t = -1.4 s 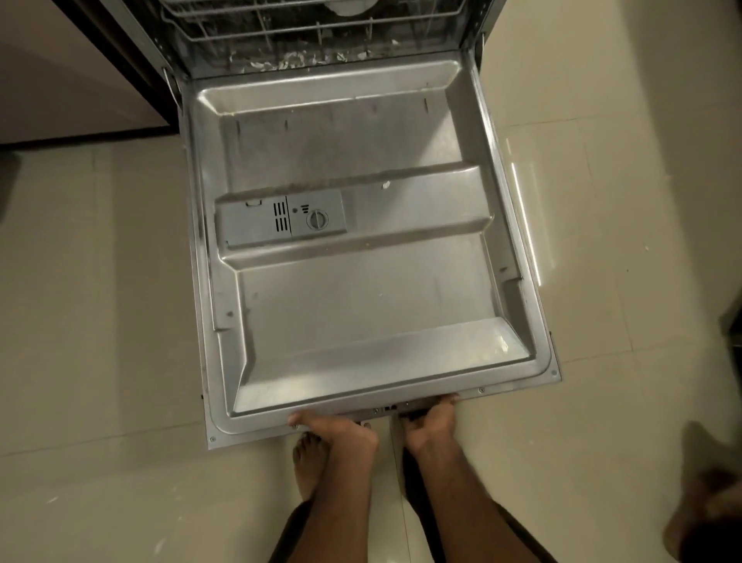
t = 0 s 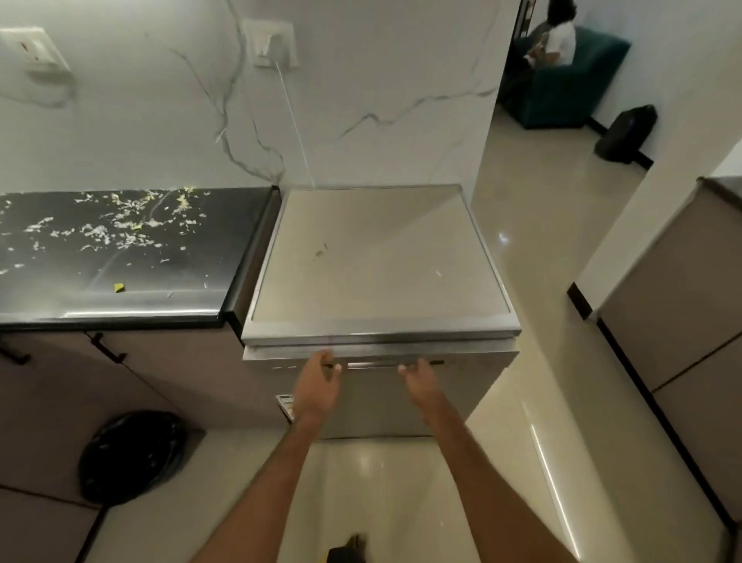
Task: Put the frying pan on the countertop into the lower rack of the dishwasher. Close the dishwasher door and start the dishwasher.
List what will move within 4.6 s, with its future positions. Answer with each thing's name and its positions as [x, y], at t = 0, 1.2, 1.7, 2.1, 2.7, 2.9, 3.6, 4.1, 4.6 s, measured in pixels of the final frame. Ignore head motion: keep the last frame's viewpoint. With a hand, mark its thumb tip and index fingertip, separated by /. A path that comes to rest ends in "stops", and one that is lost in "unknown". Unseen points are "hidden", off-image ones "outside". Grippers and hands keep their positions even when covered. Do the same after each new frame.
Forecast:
left hand: [343, 366]/[335, 356] [337, 350]/[335, 315] [338, 347]/[336, 312] [315, 345]/[337, 307] [276, 343]/[293, 307] [271, 350]/[285, 315] [284, 267]/[280, 227] outside outside
right hand: [398, 368]/[414, 360] [408, 351]/[410, 321] [407, 350]/[411, 321] [417, 352]/[412, 320] [439, 349]/[437, 314] [461, 353]/[455, 319] [382, 263]/[396, 239] [285, 123]/[292, 87] [266, 91]/[268, 58]

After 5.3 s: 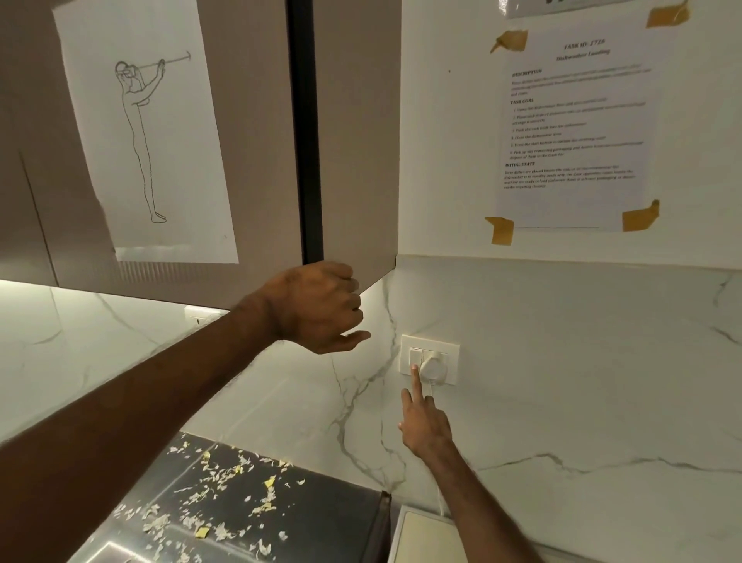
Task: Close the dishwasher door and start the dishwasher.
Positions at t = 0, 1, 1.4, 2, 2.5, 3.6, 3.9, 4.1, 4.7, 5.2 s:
left hand: [369, 323]/[330, 307] outside outside outside outside outside outside outside outside outside
right hand: [399, 421]/[403, 387] outside outside outside outside outside outside outside outside outside

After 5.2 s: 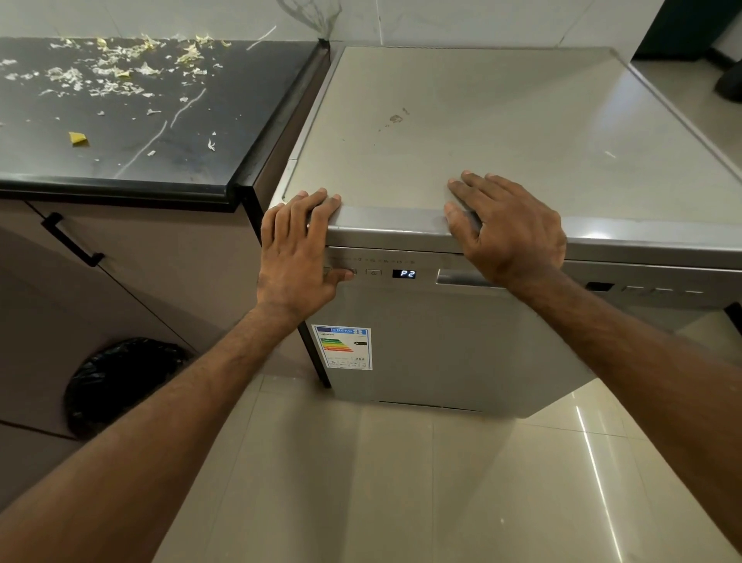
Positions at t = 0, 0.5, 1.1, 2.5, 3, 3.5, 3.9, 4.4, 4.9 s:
left hand: [354, 276]/[328, 201] [353, 284]/[329, 201] [354, 276]/[332, 202] [400, 267]/[363, 199] [623, 298]/[639, 196] [610, 307]/[692, 200] [617, 309]/[692, 200] [633, 318]/[691, 199] [630, 305]/[657, 202]
right hand: [454, 202]/[458, 178] [456, 202]/[458, 178] [459, 203]/[459, 180] [461, 207]/[463, 184] [673, 278]/[713, 213] [683, 303]/[715, 283] [680, 296]/[712, 287] [677, 316]/[712, 289] [683, 220]/[673, 186]

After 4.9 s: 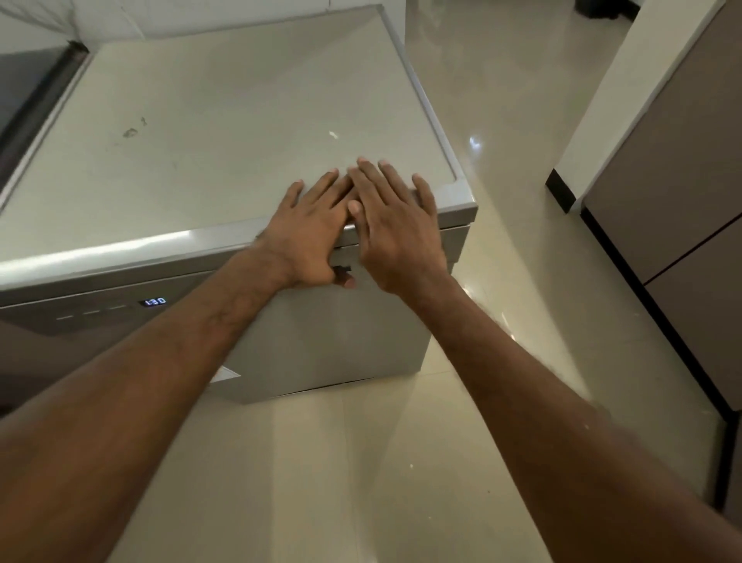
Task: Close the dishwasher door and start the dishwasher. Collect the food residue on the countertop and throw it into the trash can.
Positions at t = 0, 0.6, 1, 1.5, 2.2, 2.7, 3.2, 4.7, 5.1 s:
left hand: [357, 282]/[360, 180] [367, 271]/[342, 171] [369, 270]/[342, 172] [344, 293]/[332, 198] outside outside outside outside outside
right hand: [357, 200]/[356, 166] [357, 202]/[357, 168] [356, 202]/[357, 167] [342, 241]/[353, 192] [57, 187]/[138, 106] outside outside outside outside

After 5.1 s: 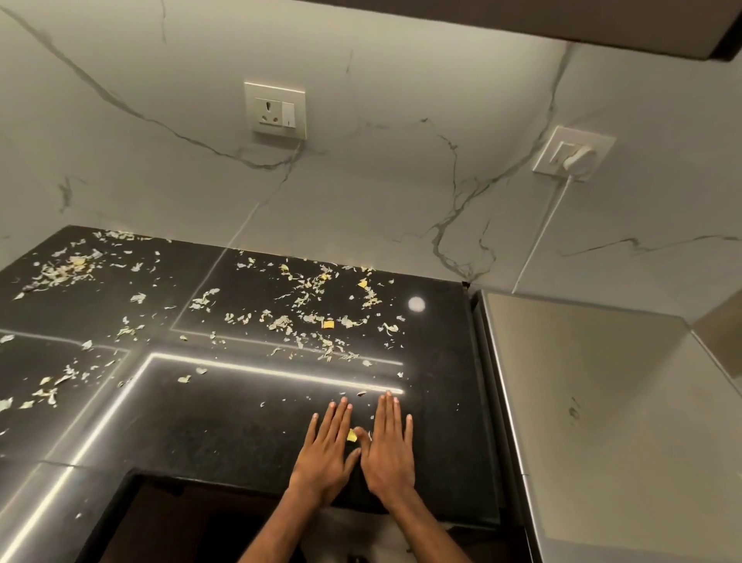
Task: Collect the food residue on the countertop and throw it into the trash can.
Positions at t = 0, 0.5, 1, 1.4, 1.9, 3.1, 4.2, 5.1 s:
white and yellow food scraps: [311, 311] [315, 316] [306, 315] [304, 315] [304, 318] [297, 316] [115, 327] [125, 337]
left hand: [355, 445]/[341, 428] [348, 389]/[328, 362] [337, 392]/[311, 371] [319, 384]/[292, 366] [274, 397]/[240, 384] [219, 412]/[177, 404] outside outside
right hand: [357, 424]/[380, 412] [418, 363]/[435, 346] [339, 372]/[345, 347] [343, 382]/[354, 355] [330, 403]/[337, 363] [299, 416]/[276, 396] outside outside

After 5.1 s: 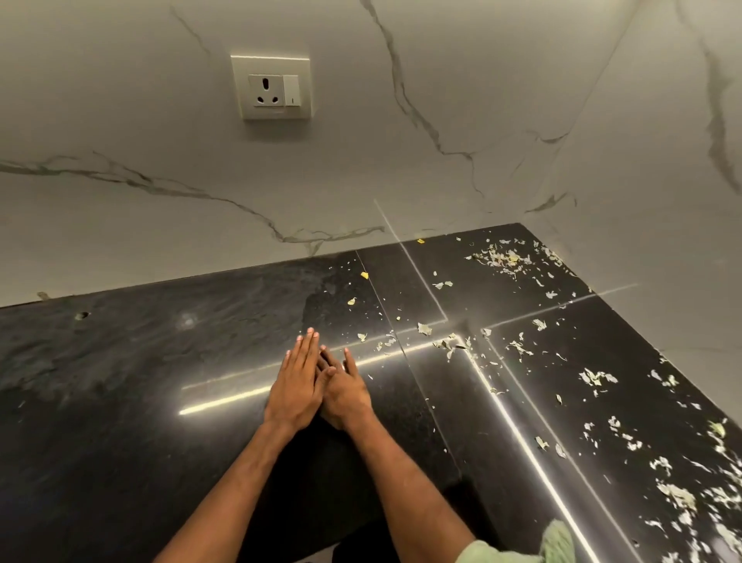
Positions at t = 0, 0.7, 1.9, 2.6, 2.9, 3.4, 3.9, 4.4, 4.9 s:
white and yellow food scraps: [510, 348] [506, 343] [530, 358] [543, 351] [510, 336] [492, 327] [497, 318] [495, 323] [484, 328]
left hand: [330, 366]/[315, 334] [326, 329]/[307, 302] [383, 367]/[364, 337] [406, 410]/[383, 376] [356, 358]/[328, 332] [386, 292]/[366, 270] [381, 283]/[368, 265] [430, 302]/[421, 281] [351, 272]/[347, 257]
right hand: [315, 386]/[307, 351] [336, 355]/[345, 324] [443, 383]/[451, 355] [463, 394]/[463, 363] [369, 385]/[376, 358] [410, 318]/[430, 300] [435, 314]/[455, 299] [434, 311]/[450, 297] [345, 333]/[355, 310]

